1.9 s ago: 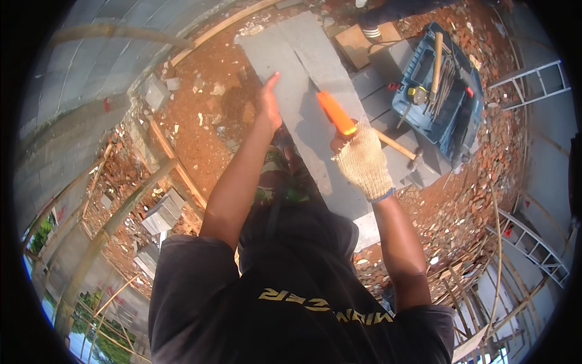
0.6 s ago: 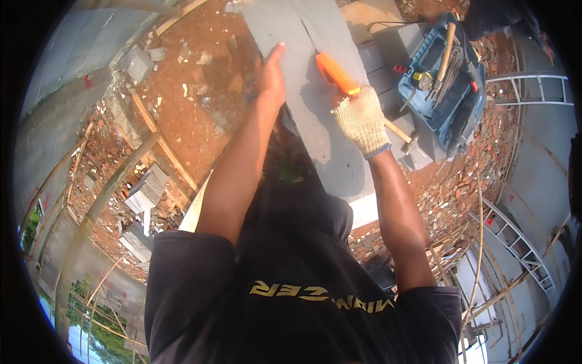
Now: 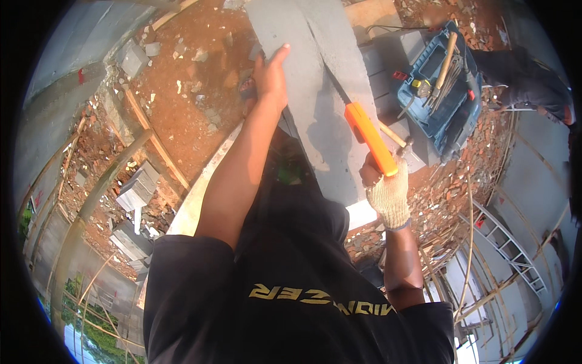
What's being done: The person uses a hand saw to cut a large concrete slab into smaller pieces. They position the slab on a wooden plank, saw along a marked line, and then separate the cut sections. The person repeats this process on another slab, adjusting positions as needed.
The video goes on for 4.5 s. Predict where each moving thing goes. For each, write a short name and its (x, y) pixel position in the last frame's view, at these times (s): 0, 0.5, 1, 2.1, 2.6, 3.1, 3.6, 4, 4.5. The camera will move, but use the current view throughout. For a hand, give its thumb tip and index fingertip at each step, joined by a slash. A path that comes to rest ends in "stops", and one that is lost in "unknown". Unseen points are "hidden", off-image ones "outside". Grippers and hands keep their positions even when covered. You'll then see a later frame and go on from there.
hand saw with orange handle: (356, 115) (351, 104) (337, 75) (342, 93) (339, 90) (354, 125) (354, 125) (353, 121) (336, 85)
left hand: (286, 45)/(267, 45) (290, 43)/(271, 45) (287, 40)/(269, 41) (292, 44)/(272, 46) (284, 45)/(274, 49) (282, 40)/(274, 45) (286, 42)/(272, 47) (288, 42)/(277, 44) (287, 40)/(281, 46)
right hand: (359, 155)/(359, 145) (356, 147)/(354, 140) (348, 126)/(348, 115) (352, 136)/(352, 130) (349, 132)/(351, 131) (360, 170)/(358, 164) (355, 168)/(357, 166) (355, 159)/(357, 155) (344, 139)/(348, 137)

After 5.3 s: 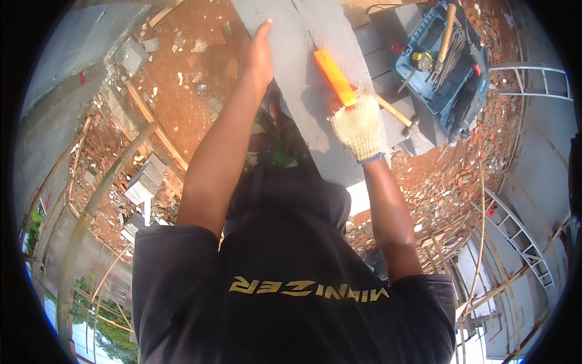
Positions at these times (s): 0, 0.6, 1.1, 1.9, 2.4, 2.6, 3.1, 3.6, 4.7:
hand saw with orange handle: (325, 61) (352, 100) (334, 71) (317, 61) (326, 59) (336, 71) (331, 54) (327, 58) (331, 67)
large grey concrete slab: (309, 76) (315, 70) (307, 68) (291, 60) (302, 59) (306, 59) (306, 61) (306, 62) (310, 65)
left hand: (270, 20)/(273, 27) (273, 20)/(261, 30) (271, 19)/(273, 26) (249, 26)/(268, 27) (247, 35)/(271, 35) (266, 45)/(273, 43) (276, 45)/(281, 41) (278, 43)/(282, 38) (279, 45)/(277, 35)
right hand: (338, 114)/(344, 108) (356, 142)/(359, 141) (345, 116)/(345, 109) (326, 96)/(332, 92) (337, 99)/(343, 93) (346, 105)/(354, 99) (342, 88)/(351, 93) (337, 87)/(346, 84) (344, 94)/(352, 97)

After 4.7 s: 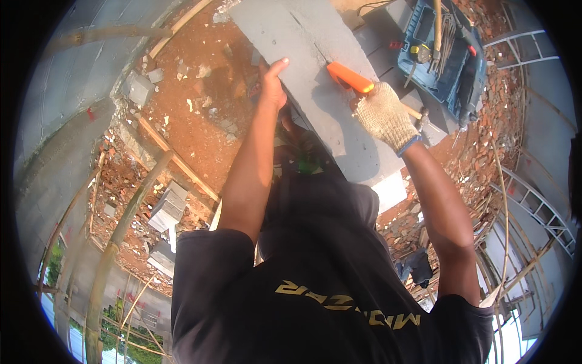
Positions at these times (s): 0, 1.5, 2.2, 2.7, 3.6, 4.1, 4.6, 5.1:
hand saw with orange handle: (339, 72) (445, 198) (470, 162) (430, 162) (362, 108) (370, 108) (362, 99) (352, 86)
large grey concrete slab: (316, 73) (329, 77) (329, 76) (329, 76) (325, 86) (329, 81) (335, 84) (335, 88)
left hand: (285, 58)/(280, 48) (293, 64)/(273, 54) (290, 65)/(280, 39) (261, 41)/(232, 20) (281, 62)/(277, 68) (289, 55)/(268, 65) (295, 54)/(272, 63) (299, 55)/(273, 65)
right hand: (355, 96)/(363, 98) (457, 246)/(464, 242) (465, 216)/(465, 194) (435, 214)/(439, 209) (387, 169)/(388, 157) (383, 155)/(386, 151) (376, 144)/(378, 141) (370, 121)/(373, 121)

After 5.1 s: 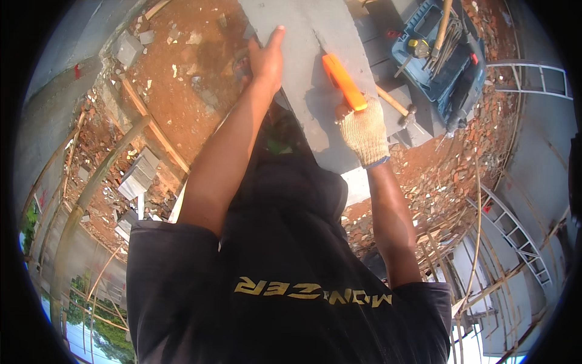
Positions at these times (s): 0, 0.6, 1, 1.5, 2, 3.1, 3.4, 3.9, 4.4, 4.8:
hand saw with orange handle: (333, 66) (353, 109) (347, 98) (360, 129) (361, 134) (334, 75) (345, 95) (330, 67) (330, 66) (431, 197)
left hand: (283, 29)/(256, 40) (275, 28)/(249, 36) (274, 29)/(251, 38) (276, 29)/(249, 39) (280, 28)/(253, 37) (278, 32)/(251, 39) (279, 29)/(248, 40) (278, 32)/(251, 44) (275, 33)/(250, 41) (285, 42)/(242, 29)
right hand: (347, 105)/(352, 106) (359, 158)/(358, 150) (356, 146)/(357, 143) (368, 176)/(367, 169) (366, 178)/(368, 166) (349, 116)/(351, 110) (355, 141)/(357, 133) (347, 111)/(353, 107) (343, 102)/(348, 98) (441, 251)/(449, 245)

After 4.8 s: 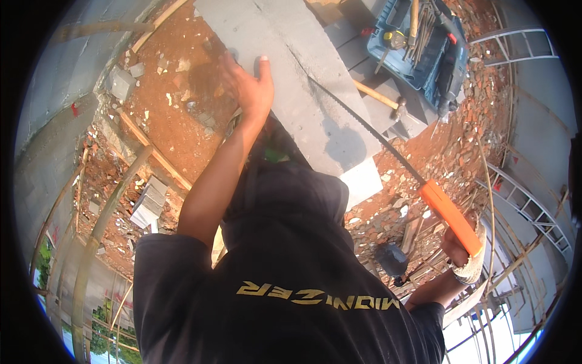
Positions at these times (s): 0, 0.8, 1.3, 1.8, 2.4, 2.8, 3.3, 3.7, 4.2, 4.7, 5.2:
hand saw with orange handle: (428, 188) (429, 166) (410, 196) (345, 120) (318, 83) (350, 129) (427, 156) (360, 106) (360, 103) (377, 189) (359, 155)
large grey concrete slab: (296, 75) (288, 62) (290, 68) (282, 71) (294, 72) (298, 68) (293, 70) (289, 70) (287, 66) (284, 72) (286, 83)
left hand: (267, 58)/(225, 51) (309, 110)/(318, 82) (246, 44)/(218, 42) (248, 51)/(236, 57) (264, 44)/(243, 47) (258, 54)/(254, 52) (251, 53)/(258, 54) (248, 57)/(256, 52) (254, 54)/(261, 54) (248, 60)/(248, 65) outside
right hand: (445, 241)/(452, 233) (438, 223)/(438, 210) (431, 242)/(434, 237) (367, 171)/(370, 162) (333, 120)/(337, 117) (364, 178)/(367, 175) (399, 193)/(407, 182) (364, 145)/(367, 127) (355, 138)/(361, 130) (353, 188)/(361, 193) (341, 164)/(336, 163)

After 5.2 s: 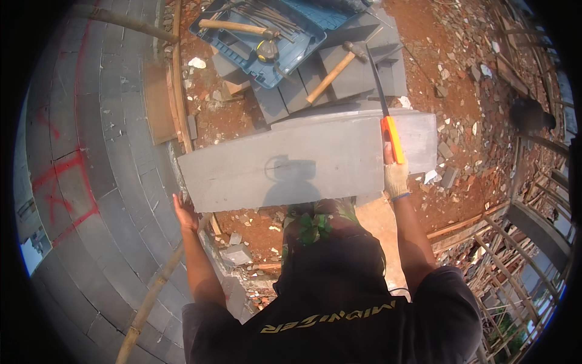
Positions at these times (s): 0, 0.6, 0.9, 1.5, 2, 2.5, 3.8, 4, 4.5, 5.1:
hand saw with orange handle: (387, 121) (429, 149) (407, 114) (415, 173) (423, 214) (381, 254) (334, 280) (335, 273) (329, 259) (340, 235)
large grey concrete slab: (287, 165) (297, 157) (290, 155) (290, 180) (316, 176) (326, 197) (350, 239) (356, 229) (348, 210) (368, 194)
left hand: (172, 193)/(182, 190) (174, 172)/(187, 163) (179, 170)/(192, 160) (170, 156)/(181, 144) (209, 112)/(219, 98) (279, 97)/(278, 83) (392, 209)/(382, 195) (393, 195)/(383, 183) (387, 161)/(382, 157) (406, 170)/(404, 159)
right hand: (386, 145)/(385, 147) (396, 152)/(396, 157) (382, 132)/(390, 133) (393, 197)/(394, 198) (399, 228)/(396, 225) (355, 263)/(352, 260) (322, 281)/(321, 277) (326, 273)/(324, 269) (325, 248)/(325, 245) (336, 228)/(336, 225)

